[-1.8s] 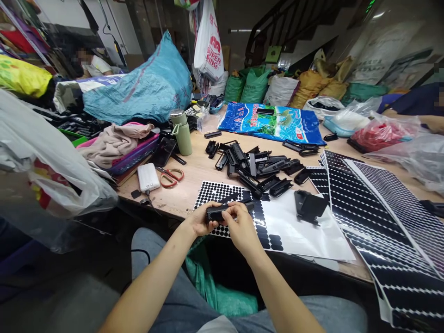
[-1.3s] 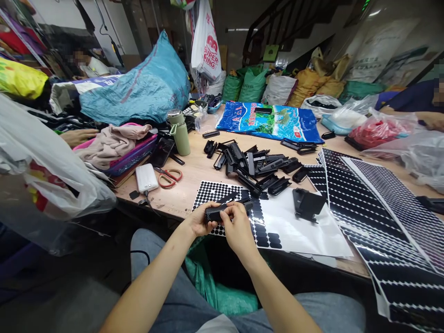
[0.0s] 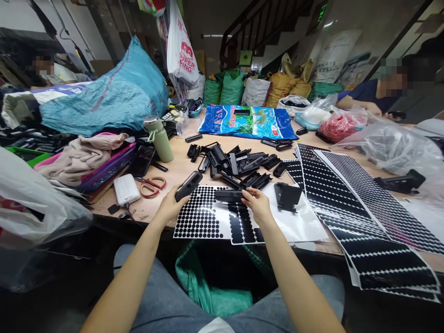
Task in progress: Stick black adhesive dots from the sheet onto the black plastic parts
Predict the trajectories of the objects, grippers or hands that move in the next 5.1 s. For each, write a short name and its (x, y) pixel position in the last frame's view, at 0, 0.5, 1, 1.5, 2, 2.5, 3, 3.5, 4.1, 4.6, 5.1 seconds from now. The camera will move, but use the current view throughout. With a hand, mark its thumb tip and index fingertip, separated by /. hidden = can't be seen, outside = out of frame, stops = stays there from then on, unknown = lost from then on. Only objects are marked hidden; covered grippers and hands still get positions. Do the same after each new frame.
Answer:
black plastic parts: (189, 186) (203, 218) hidden hidden hidden hidden hidden hidden hidden hidden hidden
black plastic part: (229, 195) (243, 194) (203, 207) (208, 213) (210, 221) (229, 222) (231, 223) (232, 223) (233, 226) (233, 227) hidden
left hand: (189, 196)/(186, 185) (196, 229)/(204, 224) (206, 211)/(201, 202) (209, 220)/(206, 209) (217, 226)/(213, 214) (229, 229)/(227, 217) (230, 228)/(229, 215) (230, 229)/(228, 214) (231, 233)/(230, 219) (232, 235)/(231, 219) (231, 243)/(236, 222)
right hand: (243, 191)/(248, 189) (262, 191)/(266, 191) (230, 216)/(230, 213) (226, 223)/(225, 228) (224, 216)/(224, 220) (254, 225)/(259, 223) (263, 228)/(264, 228) (256, 219)/(255, 223) (253, 222)/(253, 227) (255, 224)/(254, 229) (257, 221)/(259, 220)

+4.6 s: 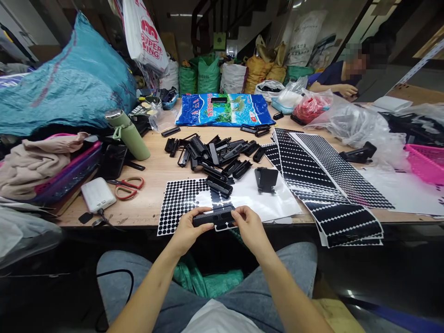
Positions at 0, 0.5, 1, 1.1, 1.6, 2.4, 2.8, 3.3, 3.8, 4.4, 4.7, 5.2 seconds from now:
black plastic part: (219, 188) (219, 188) (210, 181) (204, 190) (200, 207) (219, 213) (218, 212) (218, 216) (218, 218) (217, 220) stops
left hand: (213, 224)/(211, 210) (211, 232)/(216, 211) (205, 185)/(204, 186) (199, 185)/(199, 187) (199, 197)/(203, 197) (214, 205)/(215, 208) (213, 206)/(214, 209) (212, 206)/(216, 208) (212, 208)/(215, 210) (212, 210)/(215, 211) (213, 211)/(216, 212) (212, 218)/(216, 217)
right hand: (234, 210)/(234, 215) (236, 207)/(239, 206) (204, 211)/(203, 213) (206, 208)/(206, 211) (210, 201)/(211, 205) (242, 220)/(247, 217) (246, 218)/(248, 217) (236, 210)/(239, 215) (236, 212)/(239, 217) (237, 212)/(238, 217) (238, 213)/(238, 217) (234, 219)/(239, 214)

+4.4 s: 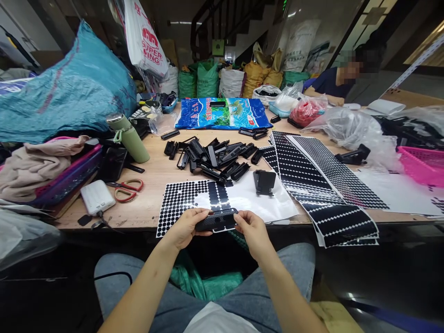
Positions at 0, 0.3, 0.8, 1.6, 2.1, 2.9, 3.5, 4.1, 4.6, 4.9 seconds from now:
pair of black plastic parts: hidden hidden hidden (199, 162) (189, 200) (203, 208) (202, 212) (204, 218) stops
left hand: (211, 211)/(214, 212) (211, 212)/(215, 213) (210, 218)/(215, 218) (200, 172)/(197, 165) (187, 203)/(194, 187) (200, 215)/(209, 197) (198, 217)/(208, 200) (199, 224)/(212, 205) (198, 227)/(212, 206) (198, 228)/(213, 206)
right hand: (235, 213)/(236, 218) (236, 214)/(236, 218) (232, 219)/(237, 214) (206, 206)/(204, 206) (205, 195)/(206, 200) (221, 188)/(223, 188) (230, 184)/(231, 184) (221, 207)/(227, 210) (222, 209)/(225, 213) (224, 209)/(225, 214)

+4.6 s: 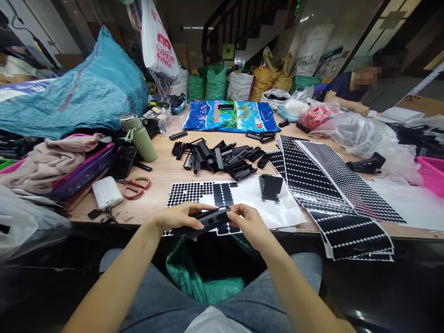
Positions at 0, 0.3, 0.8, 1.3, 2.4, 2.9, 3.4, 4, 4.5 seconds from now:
pair of black plastic parts: (209, 221) (209, 221) (201, 230) (188, 219) (199, 210) (197, 207) (198, 215) (200, 216) hidden
left hand: (203, 228)/(218, 208) (203, 229)/(218, 208) (202, 234)/(209, 218) (191, 210)/(197, 216) (199, 206)/(205, 208) (194, 201)/(201, 205) (201, 206)/(204, 208) (202, 207)/(204, 210) (210, 217)/(214, 225)
right hand: (228, 211)/(231, 216) (229, 212)/(230, 217) (217, 197)/(217, 198) (208, 196)/(208, 200) (233, 180)/(236, 176) (236, 182)/(235, 184) (206, 210)/(207, 216) (208, 213)/(207, 217) (222, 212)/(232, 203)

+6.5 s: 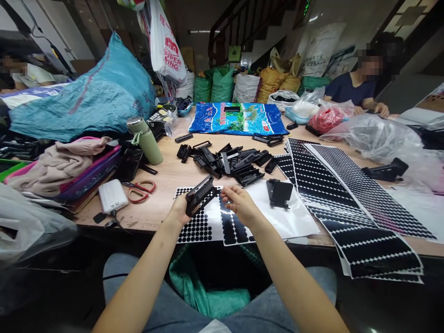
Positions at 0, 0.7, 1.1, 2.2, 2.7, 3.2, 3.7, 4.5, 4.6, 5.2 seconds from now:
black plastic part: (201, 199) (210, 199) (212, 208) (217, 212) (214, 207) (214, 218) (216, 221) (217, 222) (217, 221) hidden
black plastic part: (198, 188) (199, 188) (211, 181) stops
left hand: (194, 192)/(191, 196) (199, 188)/(201, 191) (208, 200)/(209, 192) (206, 203)/(207, 197) (204, 201)/(204, 195) (216, 206)/(214, 199) (218, 206)/(216, 200) (220, 208)/(217, 200) (219, 208)/(216, 200) (215, 210)/(217, 201)
right hand: (224, 186)/(223, 192) (229, 199)/(226, 204) (225, 202)/(225, 207) (241, 187)/(245, 185) (240, 188)/(240, 190) (222, 216)/(226, 211) (223, 219)/(229, 215) (225, 221)/(229, 217) (225, 221)/(228, 217) (232, 205)/(232, 208)

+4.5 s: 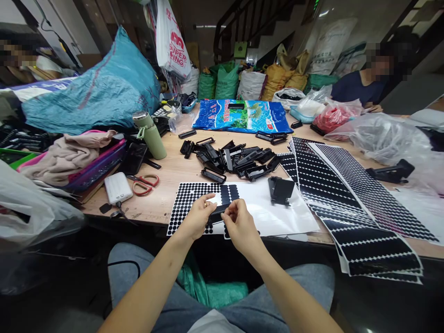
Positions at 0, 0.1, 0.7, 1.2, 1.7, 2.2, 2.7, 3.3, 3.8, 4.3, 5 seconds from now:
black plastic part: (213, 176) (213, 176) (213, 176) (207, 170) (207, 203) (228, 217) (229, 222) (231, 230) (230, 231) (229, 233) hidden
left hand: (221, 202)/(218, 194) (221, 202)/(218, 194) (216, 205)/(218, 196) (206, 175)/(205, 178) (210, 194)/(212, 199) (226, 209)/(225, 215) (228, 212)/(226, 217) (232, 216)/(235, 222) (235, 220)/(236, 227) (235, 223)/(235, 228) (214, 165)/(208, 157)
right hand: (226, 214)/(230, 211) (226, 214)/(229, 211) (233, 200)/(233, 203) (220, 190)/(220, 193) (219, 196)/(221, 201) (256, 219)/(260, 222) (260, 232)/(261, 231) (241, 227)/(240, 234) (239, 228)/(238, 234) (238, 228)/(237, 235) (249, 220)/(255, 217)

